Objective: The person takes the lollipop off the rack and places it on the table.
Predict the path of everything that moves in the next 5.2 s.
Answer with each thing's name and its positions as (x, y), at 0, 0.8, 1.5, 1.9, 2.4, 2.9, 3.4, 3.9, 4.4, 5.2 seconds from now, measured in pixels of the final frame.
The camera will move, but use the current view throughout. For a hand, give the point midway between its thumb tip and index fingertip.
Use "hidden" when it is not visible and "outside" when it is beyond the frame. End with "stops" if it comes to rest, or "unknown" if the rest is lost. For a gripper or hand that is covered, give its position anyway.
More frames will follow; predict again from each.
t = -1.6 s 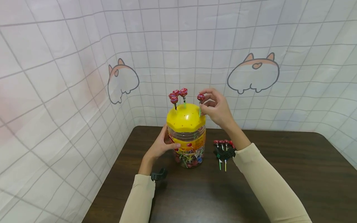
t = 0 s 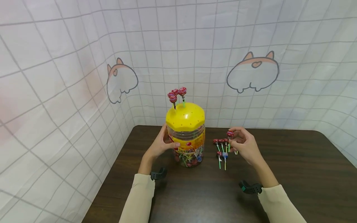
dark red lollipop with green stick: (230, 136) (232, 143) (232, 151) (232, 153) (232, 155) stops
right hand: (226, 135) (229, 141) (229, 149) (228, 151) (228, 153) (228, 154) (228, 154) (228, 155) (229, 153) (213, 124)

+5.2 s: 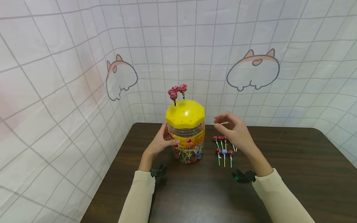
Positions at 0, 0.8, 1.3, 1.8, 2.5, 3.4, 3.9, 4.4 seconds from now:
dark red lollipop with green stick: (182, 90) (182, 90) (182, 90) (182, 86) (195, 96) (213, 118) (227, 132) (234, 138)
right hand: (213, 122) (187, 95) (183, 93) (182, 86) (193, 96) (210, 118) (223, 131) (231, 137)

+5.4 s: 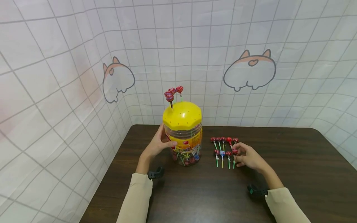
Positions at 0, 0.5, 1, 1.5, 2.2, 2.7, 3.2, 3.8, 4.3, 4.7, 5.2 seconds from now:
dark red lollipop with yellow stick: (170, 100) (170, 100) (170, 100) (170, 100) (170, 100) (170, 100) (170, 100) (171, 100) (171, 97) (177, 95) (188, 100)
right hand: (230, 151) (230, 152) (229, 154) (229, 153) (231, 146) (212, 125) (179, 103) (172, 99) (171, 97) (175, 95) (186, 99)

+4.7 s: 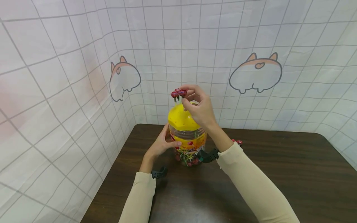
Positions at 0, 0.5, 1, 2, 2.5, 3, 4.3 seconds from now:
dark red lollipop with yellow stick: (183, 95) (194, 100) (206, 107) (233, 131) (241, 140) (243, 146) (245, 157)
right hand: (182, 95) (192, 100) (204, 106) (229, 129) (237, 137) (239, 144) (240, 154)

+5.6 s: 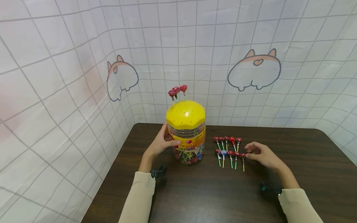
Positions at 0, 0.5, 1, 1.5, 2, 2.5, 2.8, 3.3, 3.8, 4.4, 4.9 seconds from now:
bright red lollipop with green stick: (184, 90) (184, 90) (184, 90) (184, 90) (183, 91) (187, 85) (191, 87) (196, 92) (204, 98) (217, 108) (229, 119)
right hand: (242, 150) (222, 128) (194, 99) (186, 91) (182, 91) (185, 85) (188, 86) (193, 90) (201, 97) (213, 107) (225, 117)

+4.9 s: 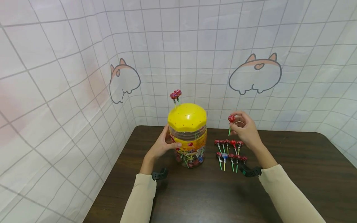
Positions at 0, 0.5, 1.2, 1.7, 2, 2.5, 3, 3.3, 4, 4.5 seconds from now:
bright red lollipop with green stick: (231, 121) (239, 131) (245, 141) (246, 145) stops
right hand: (227, 120) (234, 129) (241, 138) (242, 142) (241, 142) (241, 143) (241, 143) (240, 144) (242, 140) (217, 114)

